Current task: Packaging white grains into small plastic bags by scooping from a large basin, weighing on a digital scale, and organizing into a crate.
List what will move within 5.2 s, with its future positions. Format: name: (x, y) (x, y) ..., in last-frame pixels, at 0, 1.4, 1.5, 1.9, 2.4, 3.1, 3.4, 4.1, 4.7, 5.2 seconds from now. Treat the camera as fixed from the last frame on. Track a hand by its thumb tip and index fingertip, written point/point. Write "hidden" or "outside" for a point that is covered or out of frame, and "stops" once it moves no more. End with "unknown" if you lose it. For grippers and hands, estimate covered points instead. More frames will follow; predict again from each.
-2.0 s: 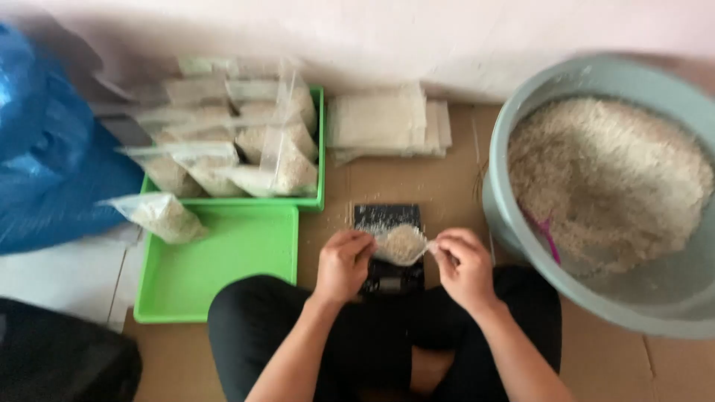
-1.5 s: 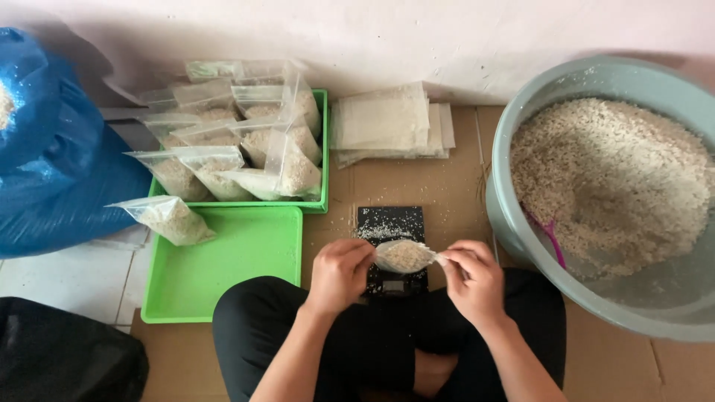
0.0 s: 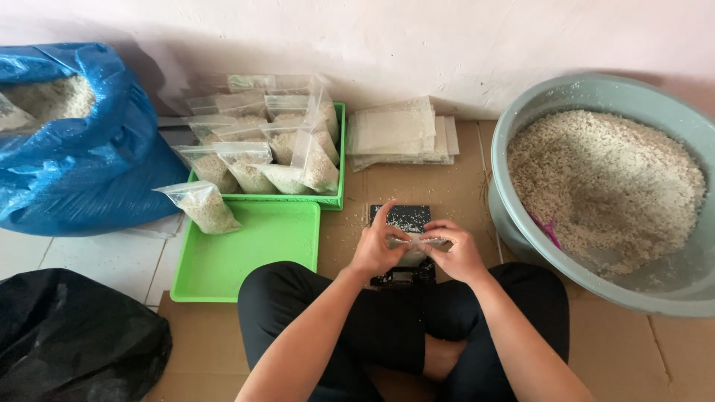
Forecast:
left hand: (409, 247)/(395, 200) (390, 244)/(383, 214) (390, 245)/(384, 216) (387, 245)/(378, 210) (393, 247)/(390, 214) (402, 248)/(397, 216) (403, 247)/(397, 220) (407, 248)/(406, 218) (408, 255)/(412, 212) (409, 248)/(412, 210)
right hand: (417, 247)/(420, 239) (423, 249)/(425, 242) (422, 249)/(426, 242) (423, 248)/(425, 241) (423, 247)/(425, 242) (422, 247)/(423, 240) (420, 249)/(421, 241) (417, 249)/(419, 245) (412, 252)/(414, 245) (431, 249)/(434, 245)

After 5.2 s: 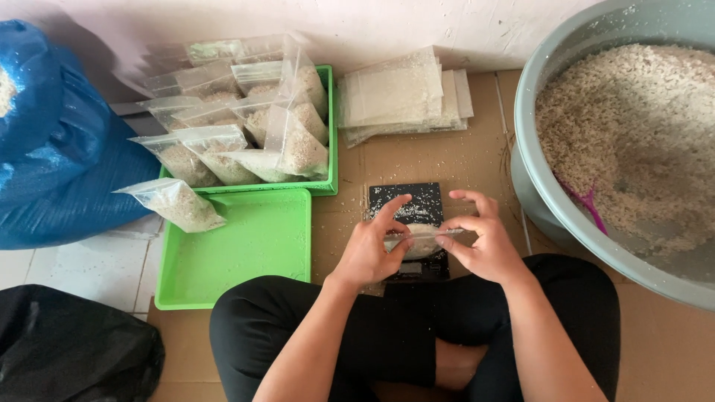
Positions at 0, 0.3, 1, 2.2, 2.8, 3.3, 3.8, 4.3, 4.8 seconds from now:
left hand: (409, 244)/(410, 197) (409, 244)/(412, 200) (409, 244)/(410, 201) (409, 245)/(408, 195) (409, 245)/(408, 195) (409, 246)/(407, 204) (393, 243)/(394, 197) (392, 245)/(394, 198) (408, 250)/(413, 211)
right hand: (438, 241)/(441, 237) (438, 240)/(442, 240) (446, 238)/(448, 238) (427, 244)/(434, 241) (425, 244)/(430, 241) (439, 243)/(447, 241) (448, 237)/(453, 237) (451, 240)/(452, 236) (473, 239)/(464, 221)

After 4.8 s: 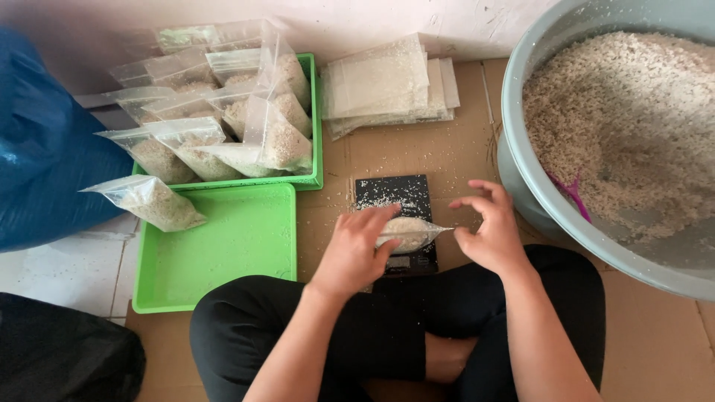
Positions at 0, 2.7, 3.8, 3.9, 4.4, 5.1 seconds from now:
clear zip bag of grains: (407, 234) (156, 217) (158, 228) stops
clear plastic zip bag: (374, 78) (374, 78) (374, 78) (386, 71) (393, 50) (423, 240)
left hand: (397, 244)/(402, 204) (192, 235)/(136, 249) (351, 97)/(330, 94) (352, 97)/(333, 96) (347, 70)/(341, 61) (395, 222)/(395, 218)
right hand: (462, 231)/(453, 213) (446, 220)/(442, 190) (412, 226)/(419, 223) (411, 226)/(418, 224) (414, 217)/(419, 210) (432, 228)/(449, 192)

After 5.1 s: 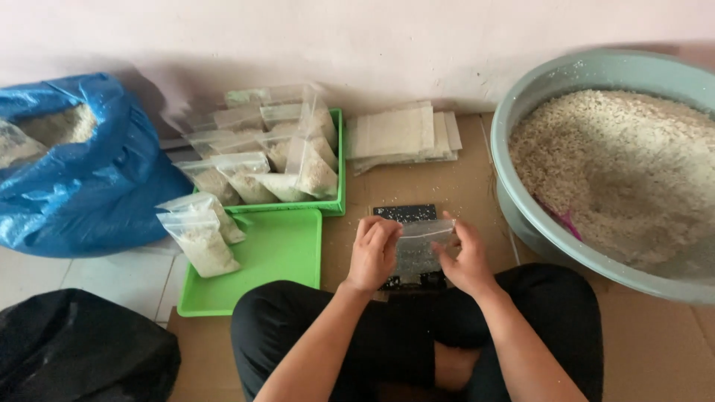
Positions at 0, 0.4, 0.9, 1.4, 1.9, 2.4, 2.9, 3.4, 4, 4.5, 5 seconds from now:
clear plastic zip bag: (422, 246) (413, 243) (411, 237) (395, 240) (420, 273) (423, 282) (430, 283) (409, 240) (618, 138) (585, 167) (571, 159)
left hand: (400, 233)/(400, 229) (412, 254)/(373, 218) (427, 263)/(386, 218) (424, 256)/(374, 214) (435, 309)/(419, 231) (422, 313)/(422, 239) (423, 310)/(429, 244) (433, 266)/(402, 208) (641, 181)/(619, 90) (597, 200)/(580, 132) (590, 190)/(559, 126)
right hand: (433, 243)/(447, 214) (437, 242)/(437, 230) (433, 260)/(423, 219) (433, 276)/(409, 231) (413, 313)/(428, 221) (411, 318)/(419, 225) (410, 272)/(421, 221) (425, 264)/(427, 270) (640, 193)/(643, 191) (568, 226)/(580, 235) (578, 216)/(586, 234)

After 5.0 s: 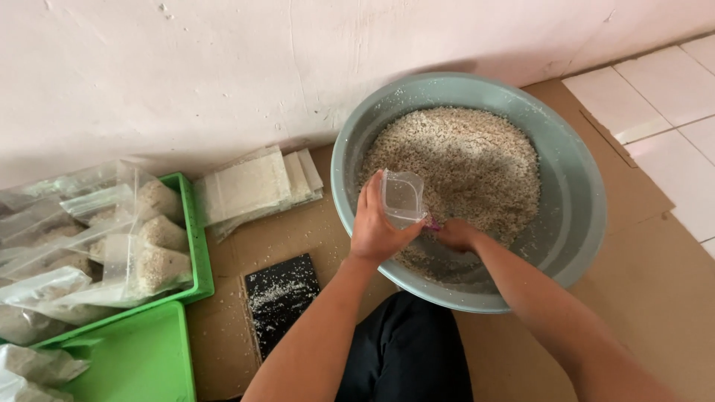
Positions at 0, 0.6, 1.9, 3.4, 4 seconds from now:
pink plastic scoop: (432, 227) (499, 185) (485, 202) (468, 190) (490, 166)
right hand: (436, 230)/(446, 244) (526, 198)/(538, 223) (510, 203)/(534, 222) (499, 200)/(531, 239) (515, 184)/(534, 215)

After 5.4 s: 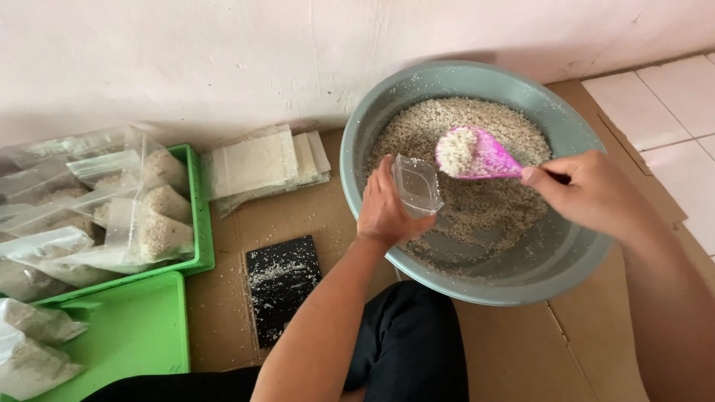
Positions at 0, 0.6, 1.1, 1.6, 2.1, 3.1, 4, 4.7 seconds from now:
pink plastic scoop: (492, 161) (459, 167) (460, 205) (448, 194) (485, 167) (460, 239) hidden (470, 162)
left hand: (437, 218)/(389, 156) (436, 220)/(384, 155) (429, 214)/(381, 154) (426, 214)/(384, 155) (434, 222)/(392, 162) (430, 212)/(386, 162) (424, 209)/(381, 161) (432, 217)/(387, 162)
right hand: (520, 174)/(556, 213) (491, 187)/(509, 206) (477, 203)/(487, 215) (466, 195)/(477, 213) (515, 178)/(516, 200) (482, 230)/(491, 244) (430, 220)/(446, 237) (497, 182)/(502, 210)

